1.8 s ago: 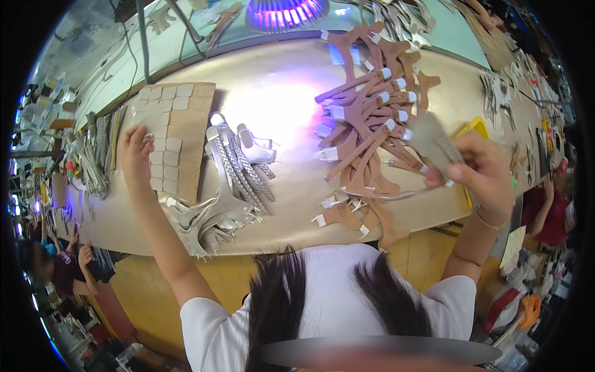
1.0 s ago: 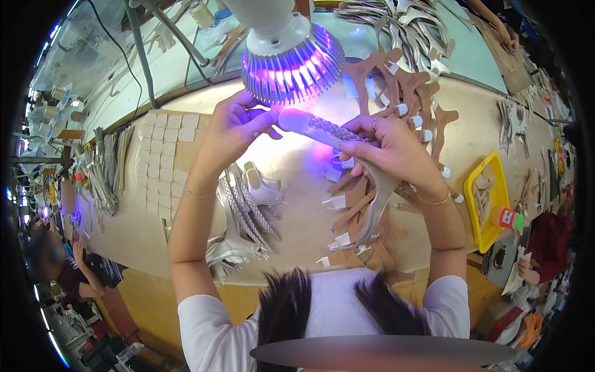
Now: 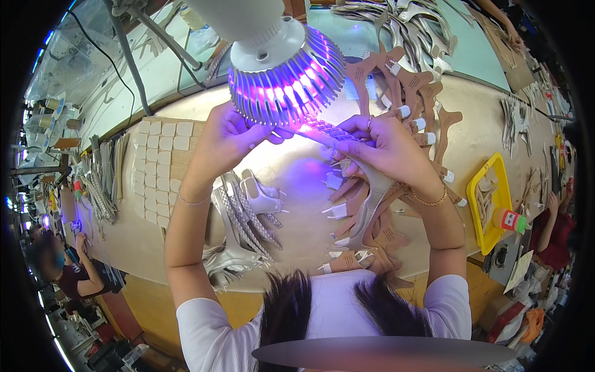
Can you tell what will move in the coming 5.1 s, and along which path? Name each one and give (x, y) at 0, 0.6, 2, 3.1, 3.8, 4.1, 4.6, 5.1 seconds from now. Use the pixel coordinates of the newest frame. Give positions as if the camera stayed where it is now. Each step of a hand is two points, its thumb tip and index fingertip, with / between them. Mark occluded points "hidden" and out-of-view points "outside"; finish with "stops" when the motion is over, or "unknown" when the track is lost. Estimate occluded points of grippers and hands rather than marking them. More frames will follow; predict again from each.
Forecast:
silver braided sandal upper with tan backing: (361, 153) (361, 154) (363, 167) (361, 193) (333, 266) (325, 271) (318, 286) (315, 314)
small beige square swatch: hidden hidden (302, 112) (292, 136) (249, 234) (245, 239) (242, 255) (256, 255)
left hand: (271, 123)/(275, 110) (271, 127)/(275, 114) (302, 134)/(269, 90) (266, 132)/(274, 130) (242, 255)/(244, 222) (249, 270)/(242, 226) (247, 280)/(244, 239) (259, 298)/(251, 252)
right hand: (340, 145)/(335, 139) (340, 145)/(336, 139) (341, 162)/(335, 149) (348, 196)/(339, 183) (323, 264)/(316, 245) (319, 267)/(313, 249) (314, 281)/(309, 262) (272, 274)/(282, 249)

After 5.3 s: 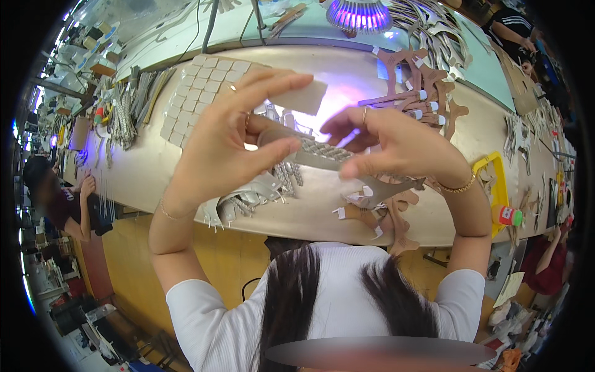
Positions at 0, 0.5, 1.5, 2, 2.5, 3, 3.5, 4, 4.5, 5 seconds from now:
silver braided sandal upper with tan backing: (358, 167) (291, 149) (391, 181) (396, 173) hidden hidden hidden hidden hidden hidden
silver braided sandal upper with tan backing: hidden hidden hidden (440, 186) (513, 253) (393, 114) (381, 98) stops
small beige square swatch: (301, 96) (51, 139) (295, 133) (319, 137) (354, 127) (342, 69) (339, 65) (337, 64) (337, 63) (350, 60)
left hand: (299, 147)/(305, 79) (45, 167)/(44, 140) (290, 129)/(293, 111) (315, 133)/(318, 117) (353, 122)/(357, 103) (341, 74)/(348, 59) (336, 65)/(341, 58) stops
right hand: (337, 162)/(333, 139) (275, 179)/(268, 160) (387, 151)/(391, 152) (426, 180)/(437, 186) (518, 255)/(541, 223) (390, 108)/(382, 113) (371, 88)/(368, 98) stops

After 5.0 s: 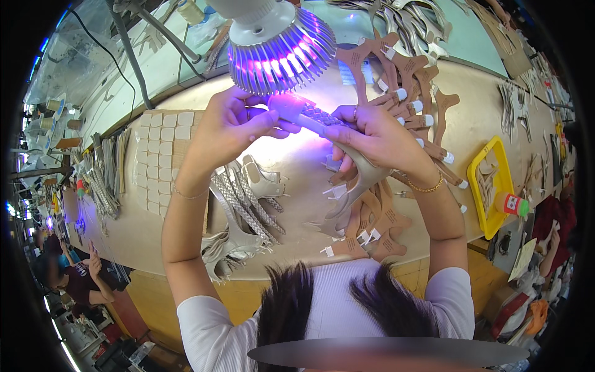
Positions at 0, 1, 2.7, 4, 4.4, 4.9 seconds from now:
silver braided sandal upper with tan backing: (344, 137) (344, 143) (341, 149) (340, 148) (341, 151) (344, 165)
small beige square swatch: (293, 100) (294, 105) (294, 110) (296, 110) (300, 112) hidden
left hand: (278, 111)/(283, 92) (275, 108)/(281, 92) (256, 94)/(270, 104) (293, 116)/(292, 113) (294, 121)/(296, 115) (299, 137)/(301, 133)
right hand: (329, 131)/(327, 140) (328, 138)/(328, 146) (324, 141)/(327, 150) (328, 144)/(326, 151) (330, 149)/(327, 153) (329, 163)/(331, 167)

